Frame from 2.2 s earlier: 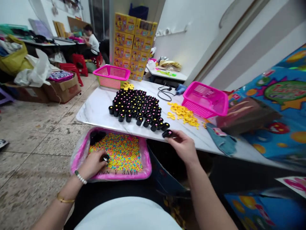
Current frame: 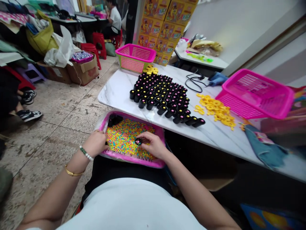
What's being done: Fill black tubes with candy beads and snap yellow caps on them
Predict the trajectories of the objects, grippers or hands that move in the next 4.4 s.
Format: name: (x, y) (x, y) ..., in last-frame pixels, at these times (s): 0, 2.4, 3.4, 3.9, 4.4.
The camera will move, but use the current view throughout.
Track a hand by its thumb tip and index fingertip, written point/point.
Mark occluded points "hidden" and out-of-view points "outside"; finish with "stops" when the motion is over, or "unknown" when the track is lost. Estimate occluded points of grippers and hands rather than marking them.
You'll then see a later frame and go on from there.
black tube: (139, 141) (201, 124) stops
black tube: (106, 145) hidden (129, 147) (140, 149) (219, 118)
left hand: (108, 147)/(105, 143) (119, 138)/(123, 130) (116, 123)/(116, 117) (119, 124)/(117, 118) (120, 124)/(120, 120)
right hand: (142, 146)/(137, 140) (132, 150)/(127, 151) (132, 150)/(127, 147) (142, 152)/(139, 143) (215, 120)/(216, 116)

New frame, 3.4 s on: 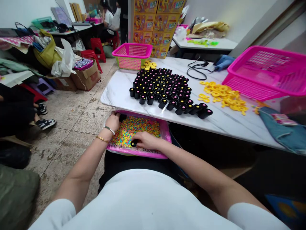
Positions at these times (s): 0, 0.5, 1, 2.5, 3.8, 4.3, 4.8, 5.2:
black tube: (134, 142) (143, 142) (222, 104) (198, 98) stops
black tube: hidden hidden (122, 121) (127, 132) hidden hidden (147, 132) (150, 139)
left hand: (120, 122)/(120, 116) (123, 123)/(121, 117) (124, 123)/(124, 119) (129, 136)/(130, 131) (119, 131)/(122, 123) unknown
right hand: (137, 145)/(132, 143) (145, 145)/(142, 138) (219, 106)/(219, 103) (226, 106)/(219, 104) unknown

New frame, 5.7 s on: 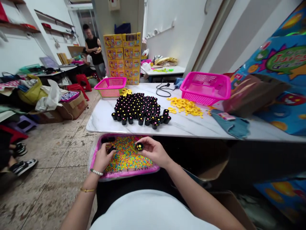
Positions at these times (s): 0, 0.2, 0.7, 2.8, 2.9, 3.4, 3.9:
black tube: (111, 149) (124, 151) (123, 150) hidden hidden hidden (124, 155)
left hand: (115, 149)/(111, 144) (126, 155)/(125, 149) (125, 157)/(124, 151) unknown
right hand: (138, 152)/(138, 143) (140, 151)/(138, 142) (145, 146)/(137, 143) (115, 103)/(119, 95) (97, 98)/(106, 93) (87, 98)/(104, 98) (89, 50)/(96, 69)

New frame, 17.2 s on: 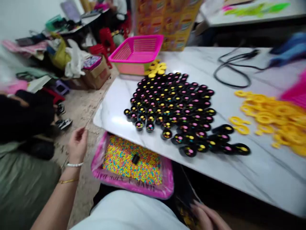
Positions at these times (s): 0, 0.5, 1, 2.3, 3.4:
pink tray of candy beads: (132, 165) (132, 174) (131, 181) (130, 171) (130, 171)
black tube: (136, 159) (136, 159) (136, 159) (142, 172) (152, 170)
black tube: hidden (117, 147) (117, 147) (131, 169) (133, 169)
left hand: (90, 131)/(86, 128) (103, 168)/(103, 163) unknown

